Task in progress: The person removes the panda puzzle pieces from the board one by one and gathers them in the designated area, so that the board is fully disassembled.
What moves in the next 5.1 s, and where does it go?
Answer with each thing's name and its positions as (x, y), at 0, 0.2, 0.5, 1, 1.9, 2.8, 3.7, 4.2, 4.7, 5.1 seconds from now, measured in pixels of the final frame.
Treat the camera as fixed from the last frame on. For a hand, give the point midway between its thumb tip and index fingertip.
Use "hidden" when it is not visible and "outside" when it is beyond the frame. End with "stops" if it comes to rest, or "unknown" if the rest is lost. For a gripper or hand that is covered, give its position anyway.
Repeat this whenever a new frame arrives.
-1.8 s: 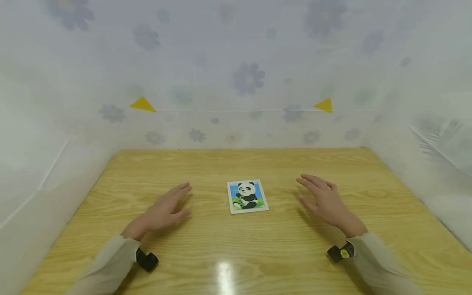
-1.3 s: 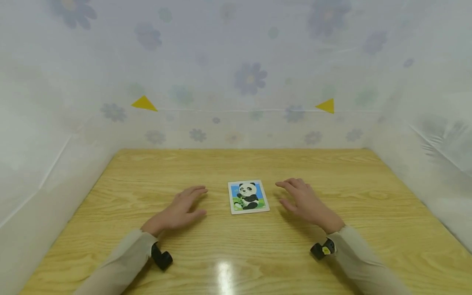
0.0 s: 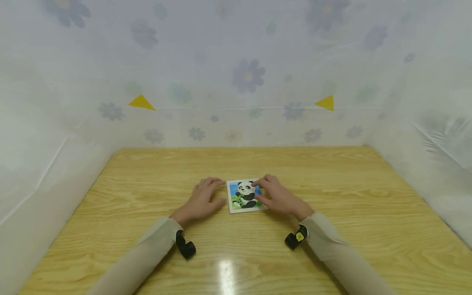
blue sky corner puzzle piece: (234, 187) (234, 187) (234, 187) (234, 187) (235, 186) (235, 187) (236, 184) (238, 183) (252, 176) (266, 178)
right hand: (255, 192) (252, 192) (247, 190) (241, 187) (237, 187) (237, 187) (236, 185) (239, 180) (255, 170) (268, 173)

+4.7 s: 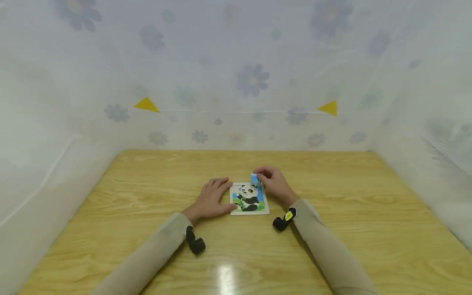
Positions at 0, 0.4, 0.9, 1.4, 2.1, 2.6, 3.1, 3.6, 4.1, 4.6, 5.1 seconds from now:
blue sky corner puzzle piece: (255, 179) (269, 182) (274, 183) (274, 184) hidden hidden hidden hidden hidden hidden hidden
right hand: (257, 174) (271, 177) (276, 179) (277, 178) (256, 182) (248, 187) stops

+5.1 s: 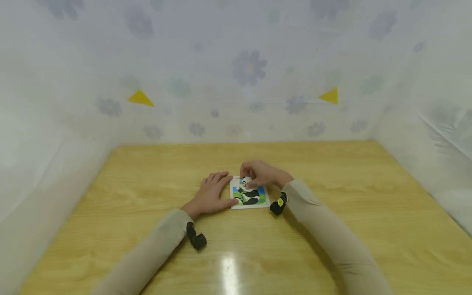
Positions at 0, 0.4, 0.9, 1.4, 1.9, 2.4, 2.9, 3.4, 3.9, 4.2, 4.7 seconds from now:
panda face puzzle piece: (246, 181) (247, 180) (247, 181) (253, 178) (266, 177) (283, 174) (292, 173) (288, 175) (287, 174) (287, 174) hidden
right hand: (244, 182) (245, 181) (245, 182) (251, 176) (265, 177) (284, 173) (293, 172) (291, 173) (289, 168) (278, 171) (262, 180)

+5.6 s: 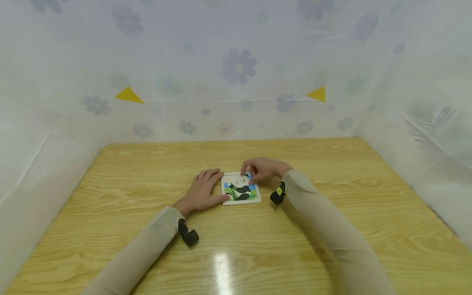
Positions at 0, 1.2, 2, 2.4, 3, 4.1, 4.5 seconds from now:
blue corner puzzle piece with panda ear: (249, 177) (249, 176) (250, 176) (250, 176) (249, 176) (292, 166) (295, 172)
right hand: (246, 180) (246, 180) (248, 178) (250, 179) (249, 176) (293, 166) (296, 171)

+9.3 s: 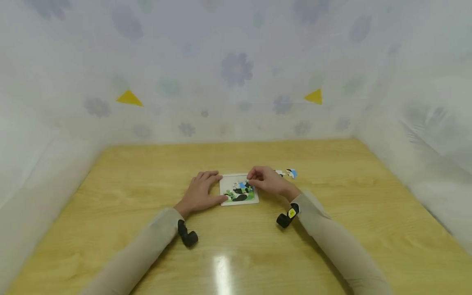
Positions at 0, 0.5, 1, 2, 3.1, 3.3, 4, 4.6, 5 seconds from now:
black and white panda torso puzzle piece: hidden (239, 188) (239, 188) (239, 188) (238, 187) (238, 187) (241, 185) (244, 183) (260, 179)

